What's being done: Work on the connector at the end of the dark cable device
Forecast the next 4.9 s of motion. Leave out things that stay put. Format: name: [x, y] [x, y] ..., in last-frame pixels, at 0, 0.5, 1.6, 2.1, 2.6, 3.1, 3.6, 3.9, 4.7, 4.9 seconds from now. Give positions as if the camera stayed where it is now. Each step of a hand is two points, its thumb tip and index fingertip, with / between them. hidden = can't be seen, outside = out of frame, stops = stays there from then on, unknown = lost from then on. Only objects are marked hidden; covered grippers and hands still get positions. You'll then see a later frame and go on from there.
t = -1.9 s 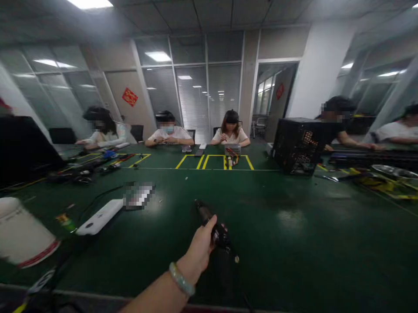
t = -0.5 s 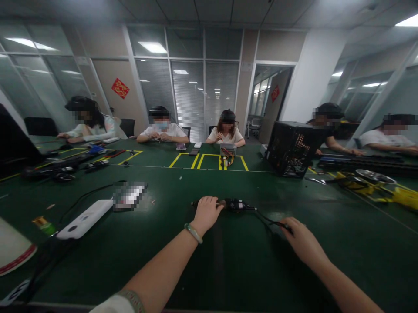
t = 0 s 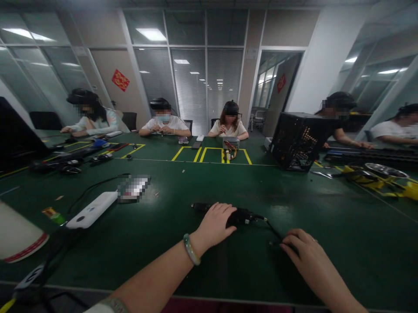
dark electric screwdriver: [222, 213] [221, 212] [207, 207] [206, 205] stops
black power cable with connector: [282, 239] [280, 246] [264, 202] [259, 201] [247, 215] [244, 203] [244, 206] [245, 206] [242, 203] [242, 203]
left hand: [237, 229]/[239, 209] [248, 226]/[250, 212] [234, 216]/[234, 203] [232, 213]/[231, 200] [231, 210]/[236, 200] [235, 207]/[236, 204] stops
right hand: [284, 245]/[283, 246] [281, 257]/[275, 250] [266, 198]/[264, 198] [260, 201]/[257, 200] [249, 223]/[247, 224] [243, 203]/[242, 205] [245, 208]/[244, 209] [248, 210]/[245, 211] [241, 209]/[239, 210] [242, 209]/[240, 209]

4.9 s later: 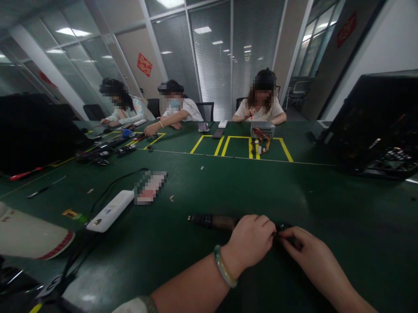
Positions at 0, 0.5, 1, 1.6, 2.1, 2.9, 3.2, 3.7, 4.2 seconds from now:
black power cable with connector: [282, 230] [288, 236] [286, 237] [286, 237] [288, 240] [288, 243] [294, 235] [302, 239] [284, 245]
left hand: [274, 237]/[273, 234] [274, 238]/[276, 235] [275, 239]/[277, 235] [273, 240]/[275, 238] [273, 240]/[275, 237] [268, 245]/[271, 241] [268, 228]/[264, 220] [266, 239]/[264, 233] [270, 237]/[269, 233]
right hand: [283, 241]/[279, 239] [290, 244]/[287, 242] [288, 246]/[286, 244] [288, 245]/[286, 244] [289, 247]/[286, 246] [293, 248]/[289, 248] [301, 239]/[295, 238] [312, 233]/[307, 230] [288, 253]/[284, 253]

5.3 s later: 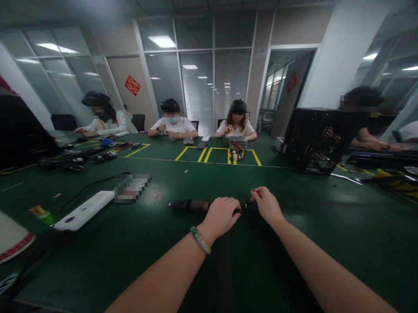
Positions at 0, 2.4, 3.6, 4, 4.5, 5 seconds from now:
black power cable with connector: [252, 198] [356, 208] [270, 214] [254, 212] [251, 207] [251, 216]
right hand: [254, 194]/[253, 195] outside/[417, 237] [272, 215]/[272, 217] [251, 215]/[253, 219] [252, 209]/[251, 211] [249, 218]/[249, 220]

